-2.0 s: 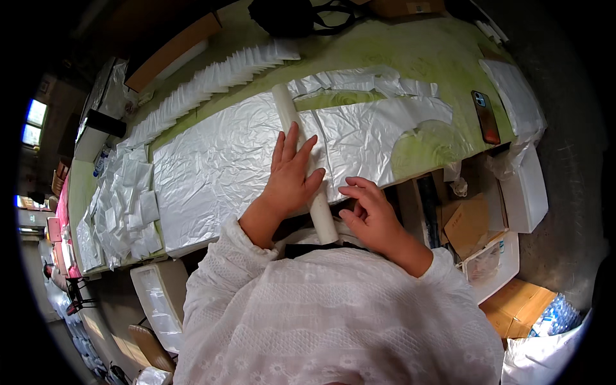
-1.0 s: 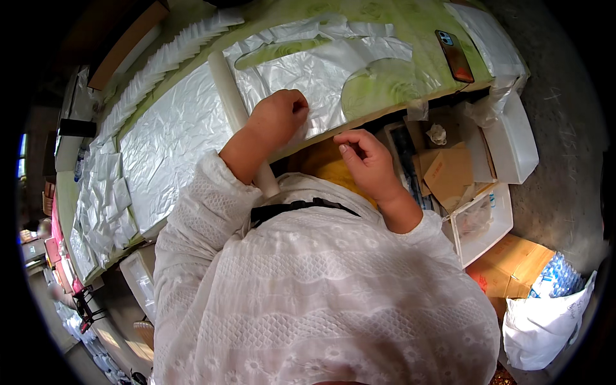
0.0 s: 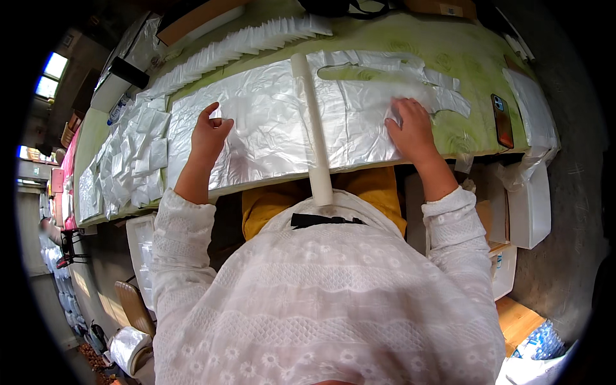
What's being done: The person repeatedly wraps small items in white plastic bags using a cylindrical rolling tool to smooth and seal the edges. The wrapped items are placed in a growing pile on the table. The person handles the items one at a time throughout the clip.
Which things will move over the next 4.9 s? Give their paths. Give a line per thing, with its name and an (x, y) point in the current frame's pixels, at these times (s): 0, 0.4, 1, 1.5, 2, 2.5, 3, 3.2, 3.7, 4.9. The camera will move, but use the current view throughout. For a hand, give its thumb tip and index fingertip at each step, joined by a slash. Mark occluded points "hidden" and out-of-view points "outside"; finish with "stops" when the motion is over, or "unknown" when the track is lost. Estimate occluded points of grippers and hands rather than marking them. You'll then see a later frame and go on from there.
white cylindrical rolling tube: (312, 125) (312, 125) (293, 130) (267, 134) (257, 138) (216, 143) (174, 153) (174, 158) (264, 126) (285, 123)
thin white plastic bag: (289, 123) (278, 124) (257, 126) (238, 131) (228, 136) (203, 143) (175, 151) (173, 151) (260, 111) (253, 143)
left hand: (232, 122)/(218, 106) (290, 136)/(291, 115) (299, 132)/(300, 120) (264, 158)/(264, 137) (261, 151)/(268, 136) (235, 173)/(235, 147) (189, 167)/(168, 148) (179, 163)/(162, 143) (259, 127)/(243, 105) (255, 162)/(262, 149)
right hand: (389, 119)/(393, 97) (356, 158)/(353, 145) (304, 172)/(299, 161) (300, 105)/(311, 80) (253, 183)/(246, 177) (327, 106)/(329, 82) (405, 133)/(406, 116) (382, 165)/(381, 152) (274, 201)/(280, 168) (341, 152)/(343, 132)

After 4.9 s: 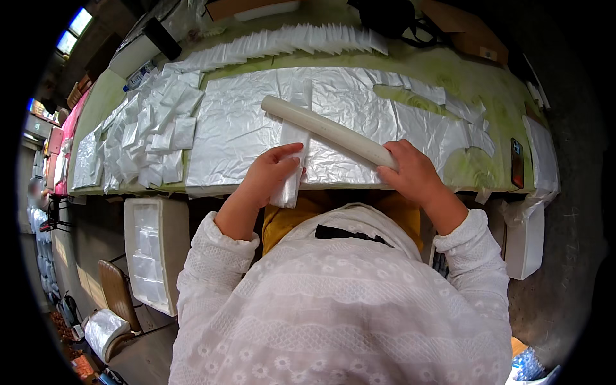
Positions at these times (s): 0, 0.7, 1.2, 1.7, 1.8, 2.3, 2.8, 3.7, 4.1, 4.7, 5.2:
white cylindrical rolling tube: (330, 130) (366, 110) stops
thin white plastic bag: (294, 144) (304, 161) (305, 168) (309, 162) (312, 156) (304, 133) (309, 150) (322, 155) (323, 152) (308, 171) (306, 202)
left hand: (296, 164)/(301, 152) (308, 204)/(314, 195) (314, 232)/(320, 212) (296, 187)/(303, 160) (298, 177)/(298, 149) (301, 160)/(286, 134) (312, 201)/(319, 157) (304, 166)/(303, 162) (317, 163)/(312, 143) (299, 201)/(295, 191) (299, 206)/(281, 178)
right hand: (384, 170)/(387, 151) (308, 151)/(299, 131) (326, 189)/(303, 178) (320, 176)/(311, 169) (320, 164)/(313, 158) (319, 138)/(320, 144) (323, 180)/(324, 166) (335, 170)/(339, 168) (335, 157)/(343, 157) (321, 180)/(315, 156) (324, 187)/(322, 174)

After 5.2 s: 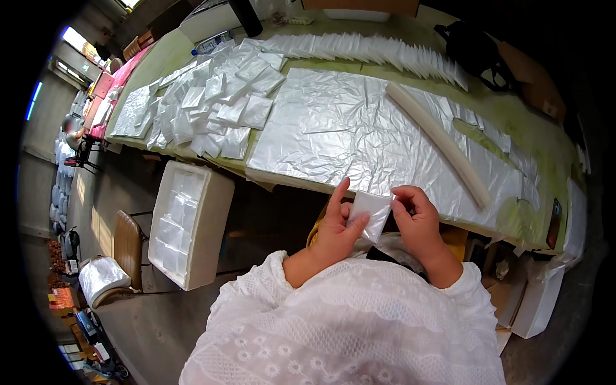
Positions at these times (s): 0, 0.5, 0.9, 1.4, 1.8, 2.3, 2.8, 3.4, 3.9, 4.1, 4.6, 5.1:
white cylindrical rolling tube: (442, 141) (442, 141) (442, 141) (452, 166) (457, 178) (457, 178) (457, 178) (457, 178) (457, 178) (457, 178) (452, 175) (444, 166)
thin white plastic bag: (371, 215) (234, 68) (230, 69) hidden hidden hidden hidden hidden hidden hidden hidden hidden
thin white plastic bag: (390, 138) (390, 138) (390, 138) (390, 138) (390, 138) (415, 156) (412, 157) (348, 131) (340, 115) (329, 118) (351, 134) (366, 138)
left hand: (363, 216)/(352, 184) (225, 72)/(233, 61) (222, 78)/(230, 68) (400, 155)/(413, 140) (467, 226)/(481, 208) (487, 253)/(488, 232) (501, 223)/(502, 208) (273, 114)/(282, 111) (393, 127)/(398, 113) (400, 149)/(398, 135) (412, 159)/(416, 139) (421, 150)/(423, 140)
right hand: (392, 205)/(393, 192) (416, 216)/(416, 211) (474, 203)/(481, 181) (439, 224)/(454, 207) (477, 242)/(491, 235) (510, 231)/(509, 229) (520, 241)/(509, 225) (489, 240)/(483, 233) (500, 257)/(497, 250) (493, 258)/(490, 253) (436, 232)/(445, 215) (421, 229)/(426, 212)

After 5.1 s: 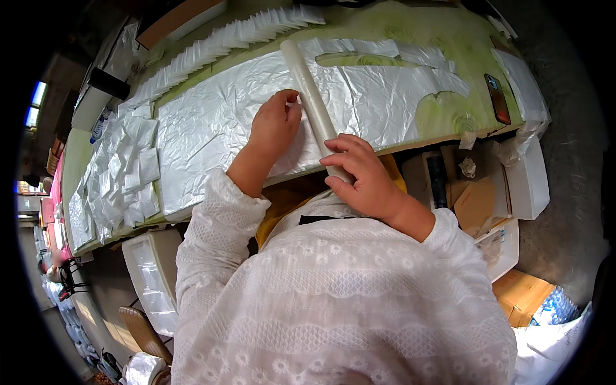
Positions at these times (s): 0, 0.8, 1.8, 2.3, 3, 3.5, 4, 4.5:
white cylindrical rolling tube: (316, 111) (257, 132) (255, 133) (240, 137) (172, 164) (163, 168) (241, 120) (276, 109)
thin white plastic bag: (265, 120) (241, 134) (244, 135) (230, 137) (180, 151) (168, 154) (240, 102) (265, 90)
left hand: (297, 106)/(296, 96) (270, 152)/(264, 122) (267, 158)/(260, 128) (258, 159)/(258, 133) (178, 182)/(164, 161) (177, 178)/(151, 166) (247, 127)/(219, 106) (280, 99)/(244, 76)
right hand: (330, 183)/(325, 164) (283, 126)/(277, 102) (318, 85)/(327, 57) (244, 180)/(234, 169) (303, 194)/(293, 190) (309, 195)/(300, 191) (285, 200)/(281, 162) (307, 172)/(300, 150)

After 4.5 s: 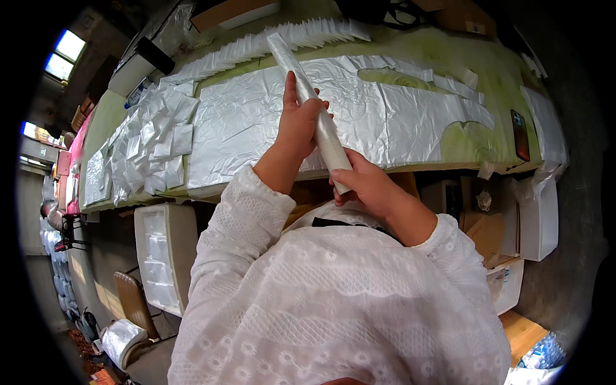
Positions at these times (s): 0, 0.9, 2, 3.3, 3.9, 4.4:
white cylindrical rolling tube: (314, 112) (328, 130) (354, 102) stops
thin white plastic bag: (303, 94) (283, 148) (298, 158) (300, 160) (308, 173) (285, 128)
left hand: (318, 103)/(287, 76) (286, 167)/(290, 153) (287, 179)/(297, 153) (291, 175)/(299, 150) (292, 170)/(292, 160) (290, 160)/(284, 159)
right hand: (334, 174)/(330, 154) (384, 163)/(383, 139) (322, 175)/(304, 156) (311, 165)/(299, 148) (314, 167)/(314, 161) (300, 140)/(308, 138)

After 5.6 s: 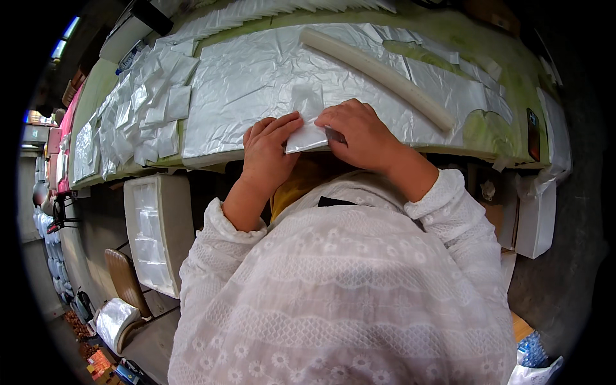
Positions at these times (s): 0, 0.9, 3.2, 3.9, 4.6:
thin white plastic bag: (307, 120) (309, 107) hidden hidden hidden
left hand: (296, 144)/(299, 121) (304, 118)/(301, 92) (431, 135)/(443, 118) (435, 125)/(427, 119) (436, 115)/(430, 114)
right hand: (331, 138)/(325, 127) (318, 109)/(317, 89) (409, 162)/(411, 147) (421, 178)/(420, 168) (445, 132)/(461, 119)

